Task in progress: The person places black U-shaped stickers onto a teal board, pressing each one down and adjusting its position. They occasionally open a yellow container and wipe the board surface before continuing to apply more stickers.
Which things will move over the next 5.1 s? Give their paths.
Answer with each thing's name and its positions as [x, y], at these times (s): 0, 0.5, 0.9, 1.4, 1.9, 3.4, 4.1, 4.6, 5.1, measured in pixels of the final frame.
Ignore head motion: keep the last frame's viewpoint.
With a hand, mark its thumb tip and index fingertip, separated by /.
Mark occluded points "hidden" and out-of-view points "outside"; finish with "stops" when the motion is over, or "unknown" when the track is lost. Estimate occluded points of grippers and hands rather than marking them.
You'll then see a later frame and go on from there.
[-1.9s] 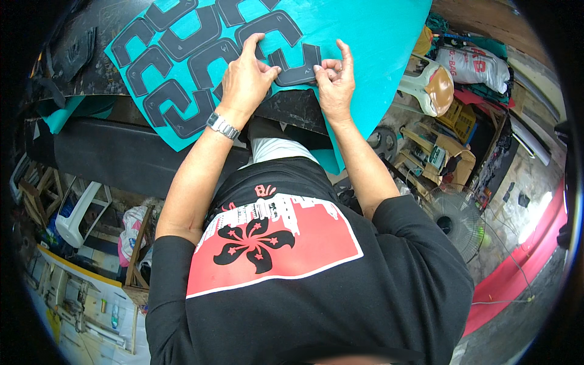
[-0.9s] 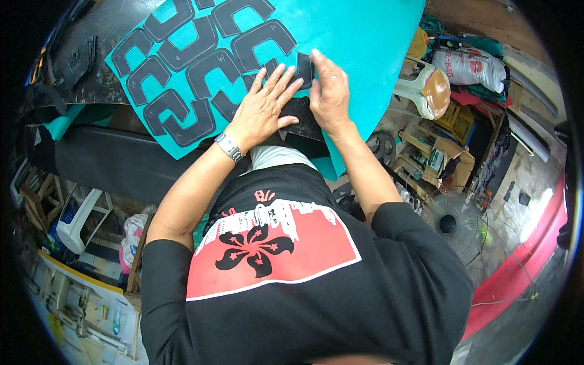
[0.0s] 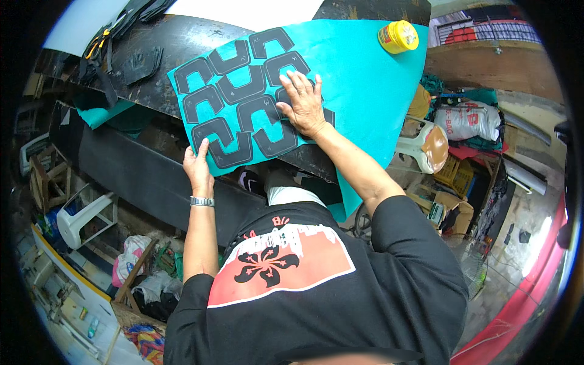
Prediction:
large teal sheet: [328, 87] [314, 94] [337, 86] [336, 94] [333, 96] [306, 104] [314, 105] [307, 95] [276, 42]
yellow container: [398, 37] [398, 37] [398, 37] [388, 38] [385, 37] [361, 16] [384, 30] stops
left hand: [207, 139]/[200, 136] [191, 152]/[184, 151] [260, 88]/[249, 64] [254, 89]/[245, 64] [246, 57]/[230, 54] [313, 188]/[329, 160] [309, 190]/[326, 154] [310, 182]/[318, 146] [277, 116]/[281, 105]
right hand: [277, 105]/[282, 77] [228, 104]/[229, 71] [269, 50]/[295, 21] [376, 35]/[415, 29] [371, 36]/[408, 27] [362, 5]/outside [323, 94]/[334, 67] [309, 110]/[317, 80] [334, 100]/[344, 83]

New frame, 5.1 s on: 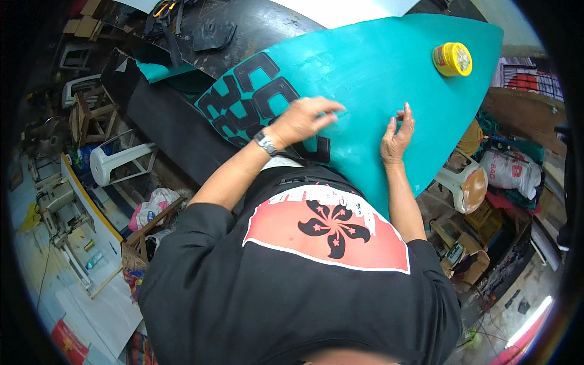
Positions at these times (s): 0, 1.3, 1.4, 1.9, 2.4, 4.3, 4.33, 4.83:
black U-shaped sticker: hidden [225, 17] [229, 12] [295, 52] [299, 49] [299, 68] stops
left hand: [332, 119]/[338, 109] [225, 50]/[219, 43] [224, 49]/[220, 43] [265, 55]/[276, 53] [270, 52]/[277, 51] [288, 76]/[287, 72] [288, 76]/[287, 72] [294, 83]/[289, 67]
right hand: [390, 116]/[403, 102] [221, 13]/outside outside [306, 51]/[312, 27] [305, 53]/[319, 21] [319, 62]/[328, 35] [319, 62]/[328, 35] [321, 61]/[331, 30]

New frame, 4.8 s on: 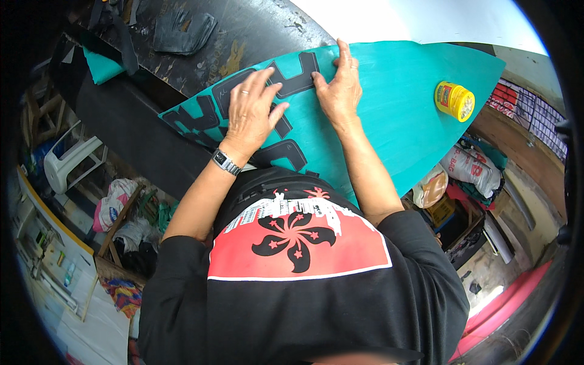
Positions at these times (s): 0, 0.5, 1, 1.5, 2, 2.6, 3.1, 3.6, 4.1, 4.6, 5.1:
black U-shaped sticker: hidden hidden hidden hidden [164, 36] outside [298, 70] [316, 109] [316, 116] [314, 115] [327, 107]
left hand: [285, 105]/[283, 84] [226, 66]/[230, 54] [170, 50]/[145, 41] [170, 65]/[138, 66] [172, 58]/[144, 56] [189, 44]/[189, 35] [271, 74]/[280, 69] [295, 125]/[289, 125] [297, 121]/[278, 88] [294, 119]/[277, 89] [310, 153]/[318, 121]
right hand: [319, 76]/[341, 42] [254, 53]/[265, 16] [184, 53]/[159, 31] [170, 55]/[154, 23] [172, 48]/[160, 18] outside [310, 77]/[352, 38] [332, 107]/[349, 72] [334, 112]/[358, 82] [331, 112]/[353, 84] [331, 95]/[351, 67]

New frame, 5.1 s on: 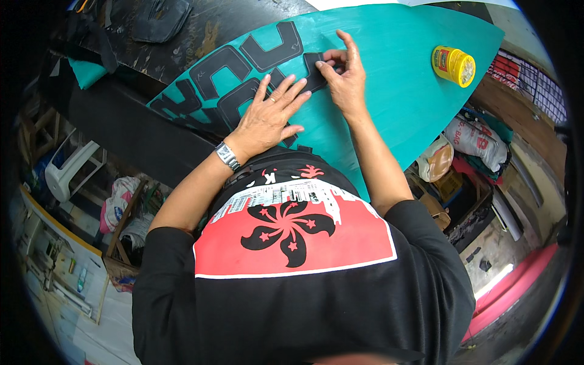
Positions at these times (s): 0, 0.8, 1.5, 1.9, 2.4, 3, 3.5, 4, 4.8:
black U-shaped sticker: [314, 78] [309, 78] [308, 81] [304, 84] [290, 88] [315, 77] [306, 84] [304, 86] [296, 90]
left hand: [301, 127]/[306, 93] [299, 135]/[308, 94] [299, 86]/[307, 63] [295, 90]/[309, 63] [241, 47]/[232, 40] [304, 88]/[314, 75] [305, 72]/[320, 46] [307, 72]/[314, 30] [308, 79]/[306, 40]
right hand: [317, 65]/[336, 34] [321, 61]/[328, 34] [326, 57]/[341, 25] [311, 72]/[318, 42] [278, 41]/[304, 3] [329, 88]/[351, 57] [321, 78]/[345, 50] [322, 63]/[324, 34] [314, 72]/[308, 33]

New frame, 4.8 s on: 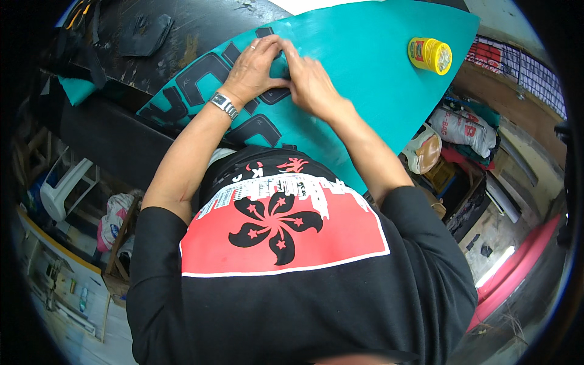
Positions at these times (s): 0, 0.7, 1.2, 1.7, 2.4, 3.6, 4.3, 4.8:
right hand: [292, 74]/[283, 36] [296, 71]/[292, 41] [293, 67]/[285, 39] [295, 65]/[285, 32] [295, 71]/[288, 39] [292, 65]/[286, 28] [295, 64]/[285, 40] [300, 76]/[294, 44]

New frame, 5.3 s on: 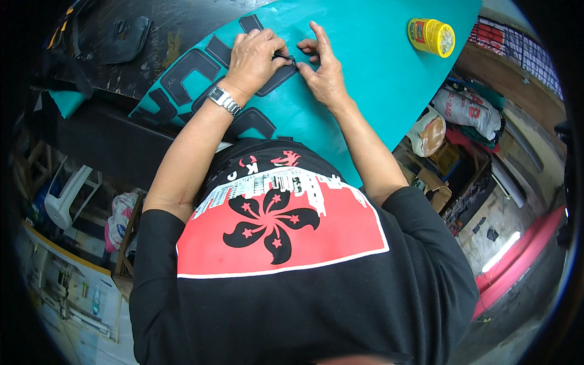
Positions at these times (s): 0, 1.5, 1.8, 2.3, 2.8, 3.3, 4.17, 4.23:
black U-shaped sticker: [278, 78] [273, 79] [272, 78] [271, 78] [269, 80] [268, 81] [269, 86] [269, 86]
left hand: [286, 62]/[282, 53] [278, 57]/[272, 42] [274, 59]/[273, 43] [270, 57]/[267, 41] [266, 48]/[265, 33] [257, 50]/[265, 36] [265, 55]/[266, 40] [267, 55]/[266, 39]
right hand: [298, 64]/[313, 23] [291, 65]/[308, 25] [288, 57]/[297, 19] [279, 54]/[283, 19] [277, 53]/[285, 20] [280, 56]/[280, 28] stops

